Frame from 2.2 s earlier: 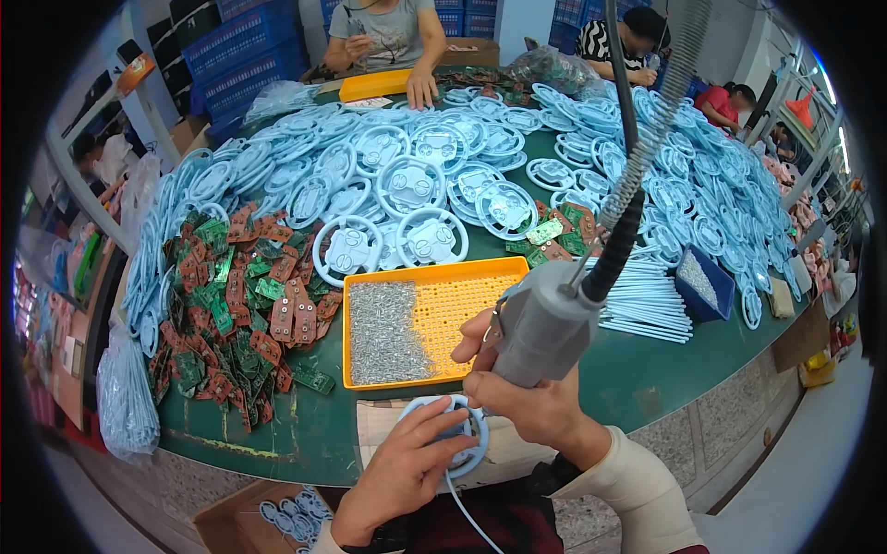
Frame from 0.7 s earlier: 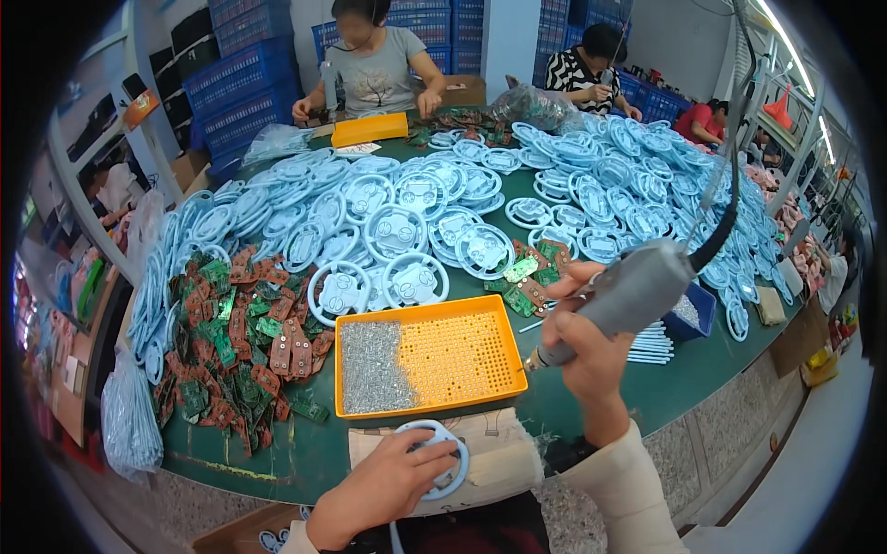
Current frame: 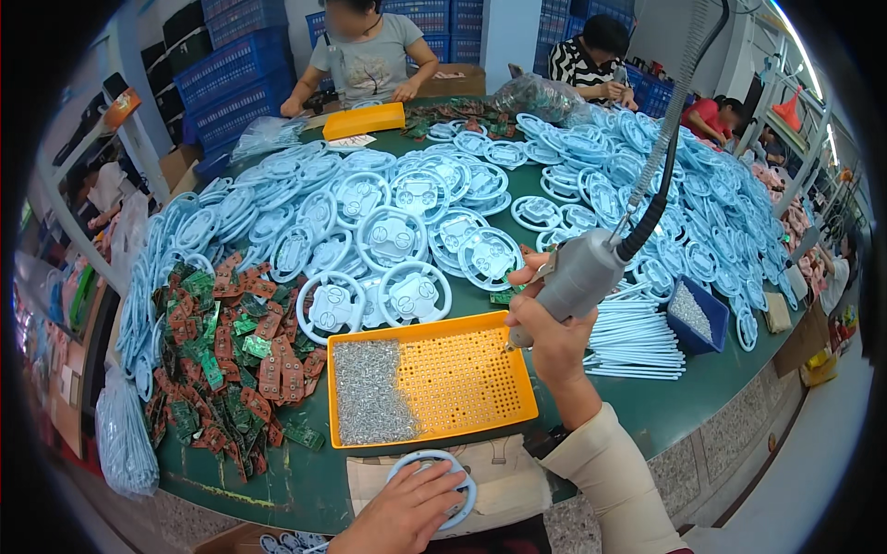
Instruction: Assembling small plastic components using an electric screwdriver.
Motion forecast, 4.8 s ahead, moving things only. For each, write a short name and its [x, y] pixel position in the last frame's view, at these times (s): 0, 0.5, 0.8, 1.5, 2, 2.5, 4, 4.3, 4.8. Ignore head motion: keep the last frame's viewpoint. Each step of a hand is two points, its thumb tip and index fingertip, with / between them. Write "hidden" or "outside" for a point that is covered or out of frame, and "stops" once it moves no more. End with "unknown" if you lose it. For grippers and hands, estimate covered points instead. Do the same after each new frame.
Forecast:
grey electric screwdriver: [574, 281] [566, 288] [579, 287] [578, 272] [572, 269] [566, 275] [556, 413] [548, 419] [542, 453]
left hand: [447, 521]/[465, 499] [447, 522]/[468, 499] [449, 518]/[454, 482] [447, 517]/[452, 483] [446, 518]/[453, 483] [447, 516]/[453, 483] [440, 519]/[455, 492] stops
right hand: [514, 301]/[532, 258] [507, 307]/[522, 267] [517, 309]/[536, 266] [520, 287]/[541, 247] [515, 286]/[529, 250] [514, 292]/[528, 255] [468, 464]/[471, 411] [461, 467]/[463, 414] [460, 492]/[456, 448]

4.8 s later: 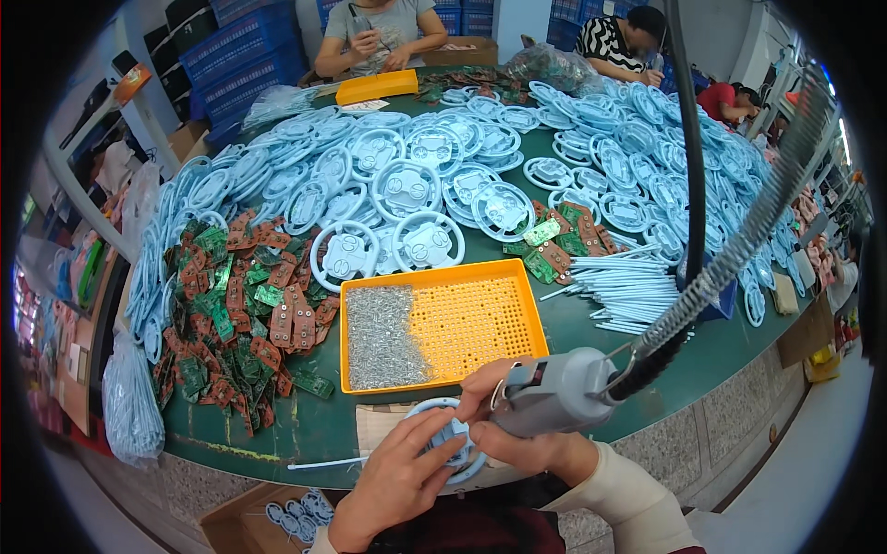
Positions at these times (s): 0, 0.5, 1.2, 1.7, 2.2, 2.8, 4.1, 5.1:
grey electric screwdriver: [554, 393] [659, 333] [594, 282] [588, 285] [614, 279] [567, 338] [533, 356] [678, 363]
blue toy steering wheel with antenna: [445, 440] [445, 437] [444, 439] [444, 439] [444, 441] [452, 440] [453, 441] [466, 438]
left hand: [447, 471]/[464, 440] [445, 470]/[465, 439] [457, 474]/[466, 447] [457, 473]/[466, 446] [454, 476]/[469, 450] [450, 477]/[472, 452] [450, 473]/[472, 449] [481, 462]/[482, 435]
right hand: [471, 435]/[468, 385] [547, 397]/[551, 329] [518, 317]/[529, 264] [511, 315]/[524, 269] [531, 312]/[544, 260] [476, 383]/[478, 331] [470, 416]/[448, 369] [638, 399]/[639, 311]

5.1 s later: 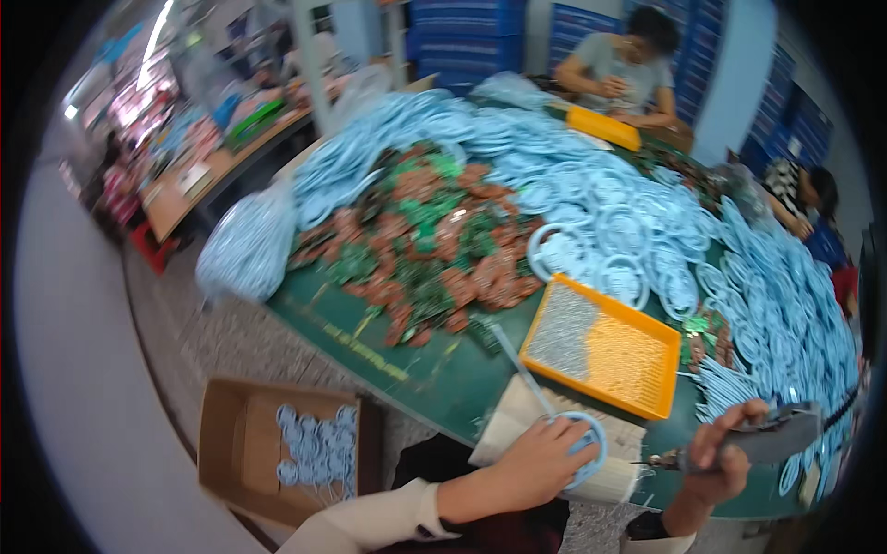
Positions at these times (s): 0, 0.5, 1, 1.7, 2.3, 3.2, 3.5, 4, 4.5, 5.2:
grey electric screwdriver: [759, 440] [777, 468] [783, 455] [759, 429] [766, 429] [741, 444] [722, 421] [707, 439] [629, 340] [619, 300]
blue toy steering wheel with antenna: [572, 447] [585, 479] [357, 472] [323, 447] hidden hidden hidden hidden hidden hidden
left hand: [568, 474]/[589, 450] [590, 515]/[606, 490] [367, 495]/[351, 469] [306, 457]/[317, 424] [330, 448]/[334, 442] unknown
right hand: [731, 454]/[751, 398] [773, 480]/[797, 418] [737, 491]/[764, 429] [728, 441]/[743, 394] [734, 430]/[748, 388] [706, 454]/[729, 409] [701, 439]/[721, 397] [697, 448]/[707, 420] [666, 386]/[674, 358] [764, 345]/[778, 353]

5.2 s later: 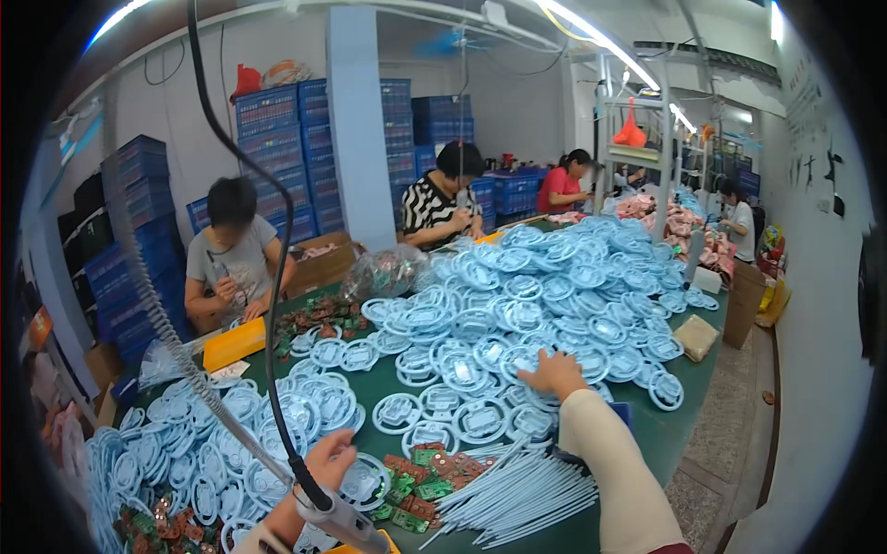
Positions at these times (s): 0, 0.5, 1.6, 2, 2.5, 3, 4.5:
blue steering wheel shell: hidden hidden hidden [300, 534] [306, 536] [312, 534] [286, 506]
stack of blue wheel shells: hidden [468, 364] [310, 478] [297, 525] [302, 530] [306, 528] [292, 521]
stack of blue wheel shells: hidden hidden [436, 404] [452, 403] [414, 408] [411, 404] [424, 411]
left hand: [359, 451]/[357, 433] [421, 405]/[399, 391] [299, 466]/[301, 459] [271, 502]/[254, 476] outside/[274, 539] outside/[282, 526] [283, 534]/[257, 505]
right hand: [526, 374]/[550, 353] [466, 380]/[486, 349] [354, 441]/[351, 411] [445, 423]/[452, 385] [420, 423]/[424, 389] [422, 424]/[407, 391] [425, 391]/[415, 391]

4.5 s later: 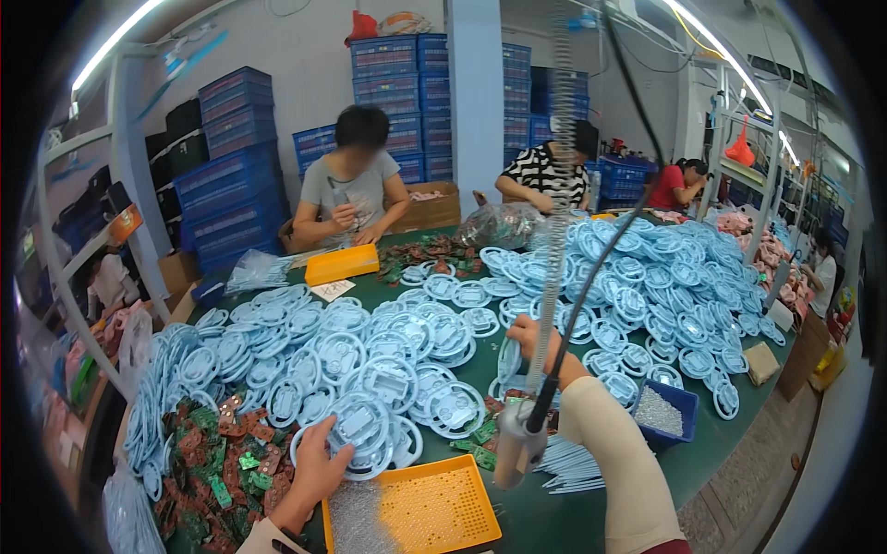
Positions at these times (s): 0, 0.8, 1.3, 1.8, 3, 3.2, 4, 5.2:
blue steering wheel shell: [358, 425] [321, 469] outside outside outside outside outside outside
stack of blue wheel shells: [513, 360] [439, 409] [441, 420] stops
brown circuit board: hidden hidden hidden hidden hidden [536, 455] outside outside
thin blue antenna rod: hidden hidden hidden hidden [567, 408] [562, 446] outside outside
left hand: [350, 451]/[330, 420] [304, 491]/[297, 468] outside outside outside outside outside outside
right hand: [517, 342]/[508, 340] [463, 428]/[453, 399] [438, 475]/[453, 411] [542, 515]/[544, 500] [554, 413]/[559, 411] [543, 455]/[547, 452] outside outside

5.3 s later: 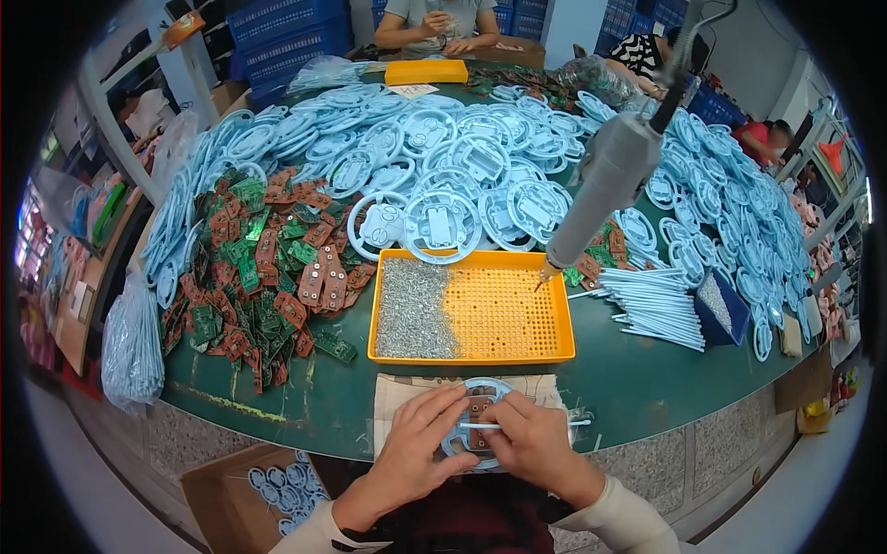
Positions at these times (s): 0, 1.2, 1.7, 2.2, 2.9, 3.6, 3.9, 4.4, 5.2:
grey electric screwdriver: [603, 187] [603, 187] [603, 187] [603, 187] [603, 187] [603, 187] [603, 187] [603, 187] [638, 255]
thin blue antenna rod: [527, 424] [563, 414] [570, 425] [571, 423] [570, 425] [570, 408] stops
left hand: [471, 464]/[468, 402] [472, 452]/[478, 406] [473, 454]/[476, 409] [472, 451]/[479, 406] [479, 444]/[481, 400] [476, 446]/[483, 400] [476, 446]/[483, 400] [478, 446]/[481, 401] [484, 452]/[486, 407]
right hand: [489, 429]/[488, 422] [518, 424]/[519, 404] [537, 432]/[530, 420] [532, 433]/[527, 420] [532, 434]/[510, 419] [530, 433]/[505, 419] [531, 428]/[511, 410] [609, 282]/[658, 226] [556, 297]/[579, 259]

